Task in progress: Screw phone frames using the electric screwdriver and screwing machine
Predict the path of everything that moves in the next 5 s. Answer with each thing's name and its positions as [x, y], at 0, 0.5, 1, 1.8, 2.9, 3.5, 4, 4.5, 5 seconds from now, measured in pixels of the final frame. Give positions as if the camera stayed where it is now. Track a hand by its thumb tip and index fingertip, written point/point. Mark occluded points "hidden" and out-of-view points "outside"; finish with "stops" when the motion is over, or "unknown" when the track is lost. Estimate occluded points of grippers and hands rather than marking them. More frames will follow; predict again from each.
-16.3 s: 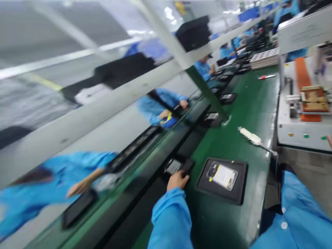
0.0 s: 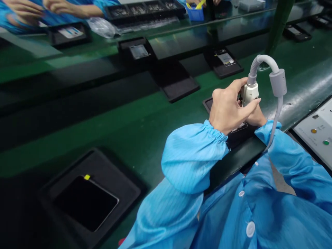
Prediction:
white electric screwdriver: [251, 95] [252, 94] [254, 95] [270, 101] hidden hidden hidden [270, 103] [270, 103]
black foam tray: [228, 121] [228, 121] [228, 121] [228, 121] [202, 125] outside [33, 234] stops
black foam tray: [92, 201] [92, 201] [92, 201] [92, 201] [76, 213] [105, 215] [105, 215] [105, 215] hidden
black foam tray: [175, 81] [175, 81] [175, 81] [175, 81] [175, 81] [175, 81] [175, 81] [175, 81] [135, 90]
open-backed phone with yellow tab: [239, 126] [239, 126] [239, 126] [233, 115] [208, 122] outside [48, 230] stops
open-backed phone with yellow tab: [87, 203] [87, 203] [87, 203] [87, 203] [78, 213] hidden hidden hidden hidden
left hand: [258, 100]/[255, 81] [259, 98]/[259, 78] [256, 99]/[254, 81] [243, 117]/[231, 111] [141, 201]/[139, 196] outside [163, 157]/[141, 160] [209, 127]/[200, 119] [146, 118]/[144, 108]

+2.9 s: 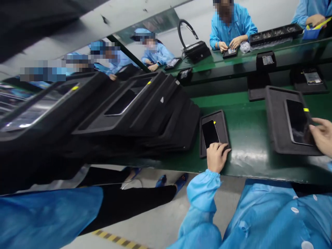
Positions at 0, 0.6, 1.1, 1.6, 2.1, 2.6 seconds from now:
black foam tray: [293, 122] [205, 138] [210, 131] stops
black foam tray: [214, 133] [221, 142] [221, 142] [221, 142] hidden hidden
black foam tray: [259, 87] [259, 87] [259, 87] [259, 87] [243, 91] [243, 82]
open-backed phone with yellow tab: [299, 122] [206, 138] [210, 133] stops
left hand: [230, 148]/[230, 145] [207, 161]/[204, 152] [247, 131]/[235, 126] [285, 128]/[279, 118] [247, 103]/[248, 97] [254, 96]/[255, 92]
right hand: [298, 127]/[298, 120] [223, 139]/[223, 139] [255, 167]/[260, 144] [288, 143]/[298, 129] stops

